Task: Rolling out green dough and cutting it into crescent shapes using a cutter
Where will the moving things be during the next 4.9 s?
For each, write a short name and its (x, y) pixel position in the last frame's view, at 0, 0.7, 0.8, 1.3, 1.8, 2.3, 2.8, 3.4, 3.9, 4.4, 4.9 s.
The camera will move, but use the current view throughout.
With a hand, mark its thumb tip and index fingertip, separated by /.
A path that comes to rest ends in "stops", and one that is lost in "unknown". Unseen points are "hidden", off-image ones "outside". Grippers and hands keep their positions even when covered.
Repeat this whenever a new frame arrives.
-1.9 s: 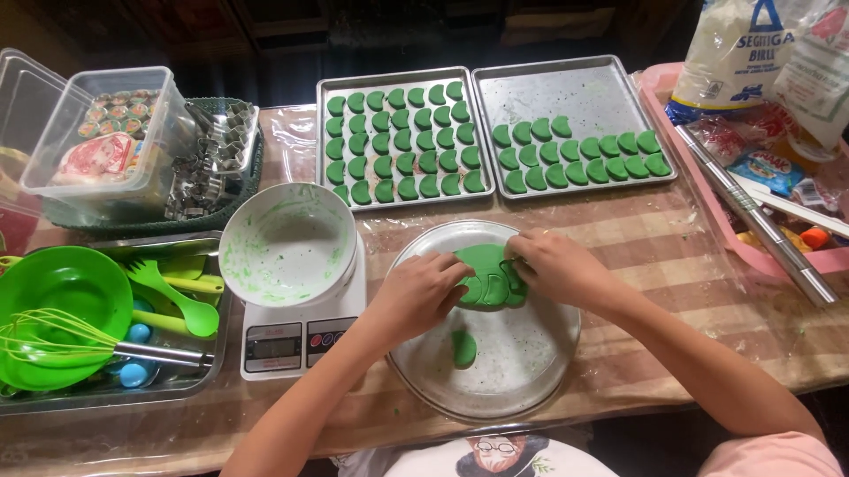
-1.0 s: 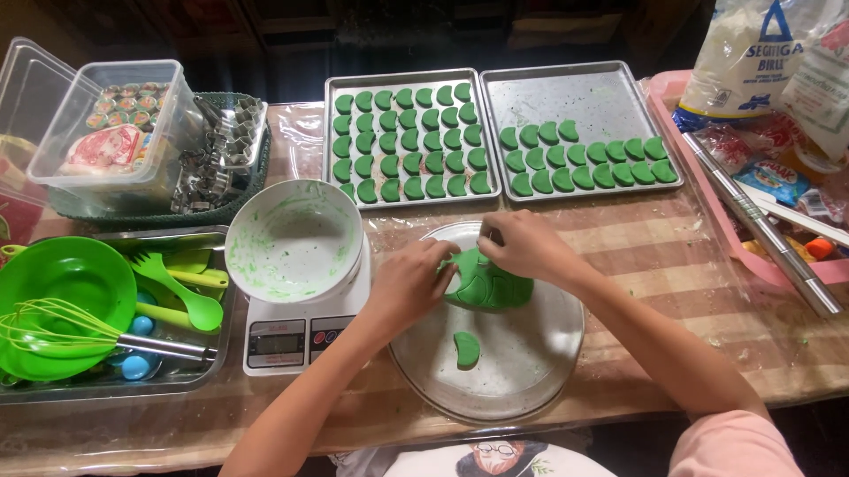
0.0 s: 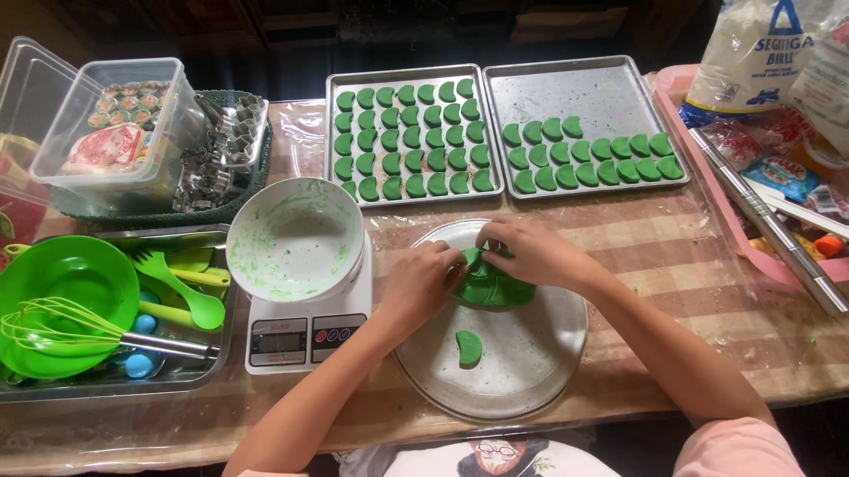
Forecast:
metal crescent cookie cutter: (475, 262) (470, 259) (470, 259) (471, 259) (472, 259) (472, 259) (473, 259) (474, 258) (477, 262) (480, 262) (516, 224)
left hand: (459, 271)/(457, 268) (452, 263)/(450, 262) (450, 260)/(449, 259) (448, 252)/(447, 250) (454, 259)/(452, 254) (454, 262)/(455, 252) (459, 256)/(458, 255) (461, 259)/(457, 252) (459, 257)/(459, 252) (463, 247)/(467, 244) (501, 229)/(499, 228)
right hand: (483, 256)/(488, 246) (486, 247)/(481, 240) (486, 247)/(481, 241) (474, 294)/(456, 254) (471, 306)/(455, 260) (488, 264)/(479, 238) (484, 258)/(488, 246) (486, 253)/(487, 243) (509, 240)/(509, 234) (517, 234)/(518, 230) (517, 236)/(508, 219)

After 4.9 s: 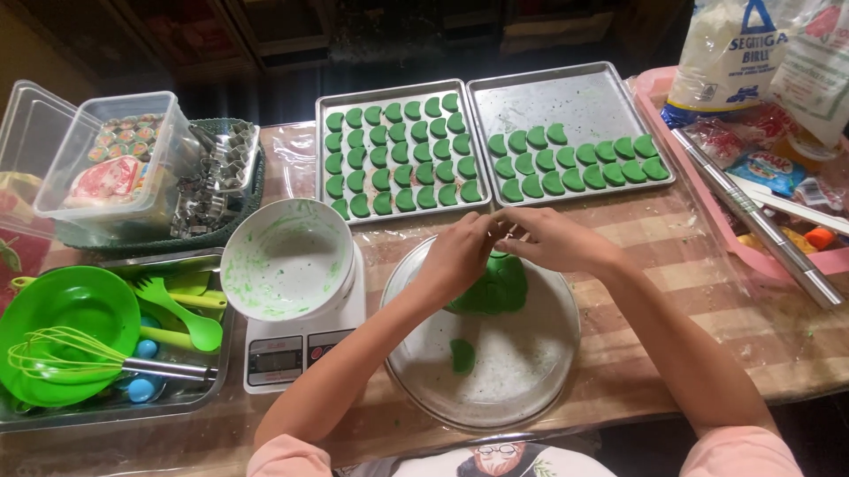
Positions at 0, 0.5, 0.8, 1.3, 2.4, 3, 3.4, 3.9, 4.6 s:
metal crescent cookie cutter: (501, 233) (530, 248) (523, 243) hidden hidden hidden hidden (534, 245) (534, 245)
green dough crescent: hidden (464, 270) (464, 270) (464, 270) (474, 273) (474, 275) (479, 244) (578, 124) hidden
left hand: (489, 238)/(487, 237) (420, 282)/(425, 276) (420, 282)/(426, 265) (447, 277)/(441, 269) (464, 272)/(472, 266) (469, 275)/(472, 266) (481, 251)/(478, 234) (438, 307)/(445, 295) (437, 306)/(443, 299)
right hand: (503, 245)/(494, 228) (526, 246)/(525, 238) (512, 249)/(512, 245) (485, 270)/(488, 254) (504, 274)/(502, 271) (509, 275)/(508, 271) (484, 258)/(473, 224) (584, 123)/(585, 112) (587, 121)/(590, 130)

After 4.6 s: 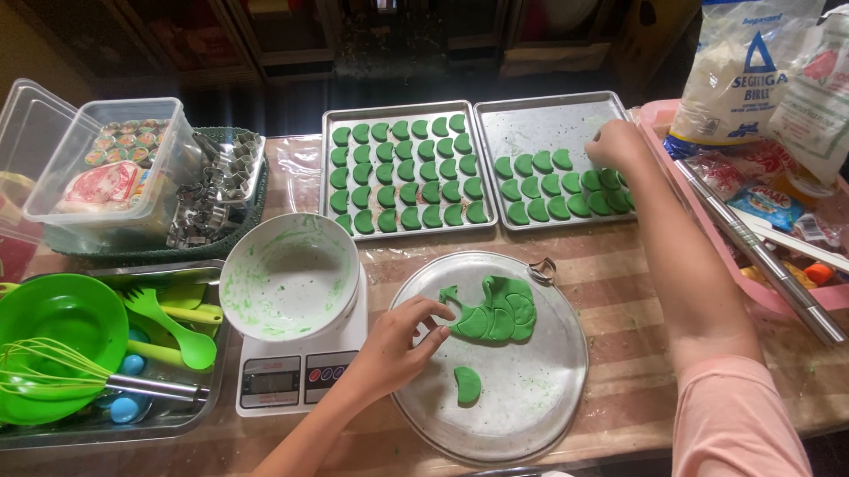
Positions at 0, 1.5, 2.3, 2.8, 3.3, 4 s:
flattened green dough slab: (492, 314) (493, 316) (508, 327) (503, 335) stops
green dough crescent: (521, 307) hidden (524, 303) (526, 307) (523, 240) (600, 158)
left hand: (448, 329)/(453, 322) (448, 329)/(452, 321) (514, 307)/(516, 297) (521, 308)/(517, 295) (514, 245)/(510, 231) (500, 292)/(498, 266)
right hand: (594, 148)/(597, 157) (520, 295)/(514, 280) (529, 356)/(531, 356) (535, 354)/(539, 354) (552, 258)/(549, 226) (601, 165)/(609, 152)

